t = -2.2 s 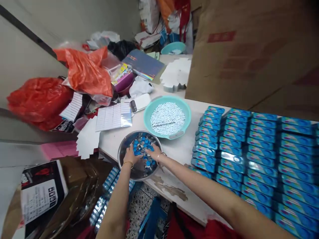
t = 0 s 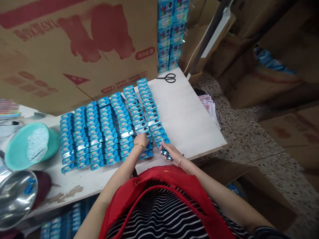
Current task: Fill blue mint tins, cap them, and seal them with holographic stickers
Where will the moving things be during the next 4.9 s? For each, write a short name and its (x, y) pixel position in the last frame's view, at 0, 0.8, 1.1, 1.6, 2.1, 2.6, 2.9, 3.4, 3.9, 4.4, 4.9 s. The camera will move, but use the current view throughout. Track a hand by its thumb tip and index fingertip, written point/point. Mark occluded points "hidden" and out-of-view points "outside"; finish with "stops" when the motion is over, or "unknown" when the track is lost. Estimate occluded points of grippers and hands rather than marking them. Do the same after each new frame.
handful of blue metal caps: (165, 153) (158, 144) (159, 141) (159, 142) (157, 140) (157, 137) (157, 134) (155, 133) (156, 130) (155, 129) (154, 129)
left hand: (149, 139)/(147, 139) (147, 132)/(148, 135) (149, 133)/(145, 135) (157, 138)/(160, 138) (152, 135)/(152, 137) (145, 128)/(144, 127) (147, 127)/(142, 130) (152, 129)/(150, 132) (140, 123)/(142, 122) (146, 124)/(139, 124) (151, 126)/(149, 128)
right hand: (162, 141)/(161, 150) (154, 134)/(152, 140) (157, 133)/(155, 138) (156, 137)/(155, 142) (153, 133)/(152, 138) (152, 129)/(152, 133) (151, 134)/(151, 134) (151, 132)/(149, 125) (153, 124)/(153, 126) (155, 121)/(152, 125) (151, 120)/(153, 124)

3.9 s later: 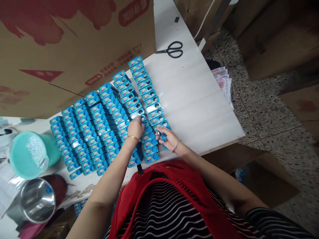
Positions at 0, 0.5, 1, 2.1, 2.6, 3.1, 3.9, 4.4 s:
handful of blue metal caps: (161, 136) (160, 136) (158, 135) (152, 128) (152, 125) (151, 123) (146, 115) (144, 112)
left hand: (140, 125)/(142, 123) (147, 124)/(139, 124) (155, 132)/(152, 133) (153, 127)/(150, 127) (150, 122)/(149, 120) (140, 112)/(137, 114) (134, 108)/(134, 108) (138, 106)/(133, 110)
right hand: (157, 129)/(157, 129) (159, 127)/(156, 130) (154, 126)/(156, 128) (151, 130)/(151, 112) (149, 127)/(149, 108) (148, 124)/(149, 109) (142, 118)/(144, 100) (141, 115)/(140, 99)

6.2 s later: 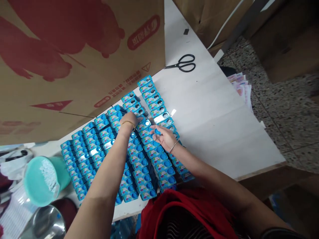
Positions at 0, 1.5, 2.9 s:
right hand: (155, 125)/(152, 127) (151, 121)/(147, 121) (138, 117)/(137, 111)

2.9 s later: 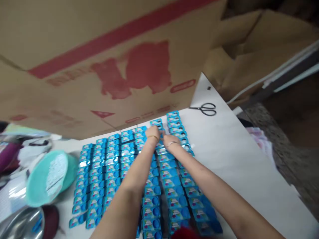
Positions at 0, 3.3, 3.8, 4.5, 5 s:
handful of blue metal caps: hidden hidden (185, 155) (179, 140) (175, 136)
left hand: (163, 132)/(158, 131) (197, 195)/(200, 190) (160, 128)/(160, 128) (171, 127)/(167, 130) (160, 118)/(157, 122)

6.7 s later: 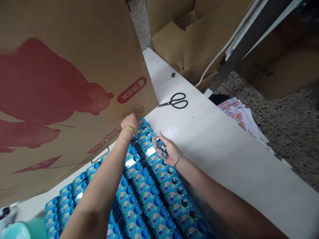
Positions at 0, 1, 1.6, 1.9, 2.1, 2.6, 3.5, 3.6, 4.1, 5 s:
handful of blue metal caps: (161, 146) (167, 150) (167, 153) (168, 156) (168, 155) (170, 153) (174, 162) (174, 162) (176, 159) (182, 172)
left hand: (144, 123)/(138, 121) (146, 129)/(140, 132) (160, 146)/(162, 146) (163, 149)/(161, 154) (151, 138)/(149, 140) (149, 134)/(144, 131) (168, 154)/(168, 145) (169, 154)/(169, 149) (154, 139)/(149, 142) (158, 147)/(155, 149)
right hand: (160, 131)/(155, 139) (163, 138)/(162, 140) (164, 139)/(158, 139) (161, 143)/(159, 142) (162, 143)/(161, 147) (165, 143)/(163, 147) (167, 149)/(165, 144) (167, 150)/(165, 145) (171, 147)/(166, 143) (175, 156)/(170, 151)

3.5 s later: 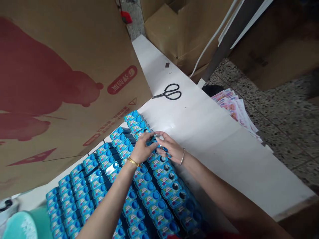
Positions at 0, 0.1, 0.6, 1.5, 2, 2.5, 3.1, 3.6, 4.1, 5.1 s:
handful of blue metal caps: (163, 149) (163, 150) (165, 147) (171, 159) (174, 162) (177, 165) (177, 160) (174, 161) hidden hidden
left hand: (159, 143)/(159, 135) (159, 143)/(159, 139) (146, 131)/(141, 133) (149, 137)/(147, 139) (154, 138)/(150, 138) (156, 150)/(155, 154) (155, 143)/(150, 150) (169, 155)/(166, 153) (165, 156)/(165, 156) (175, 163)/(173, 156)
right hand: (156, 138)/(155, 134) (156, 139)/(156, 134) (160, 136)/(156, 133) (164, 144)/(160, 140) (166, 148)/(161, 139) (173, 150)/(170, 155) (172, 149)/(171, 149) (172, 151)/(171, 146) unknown

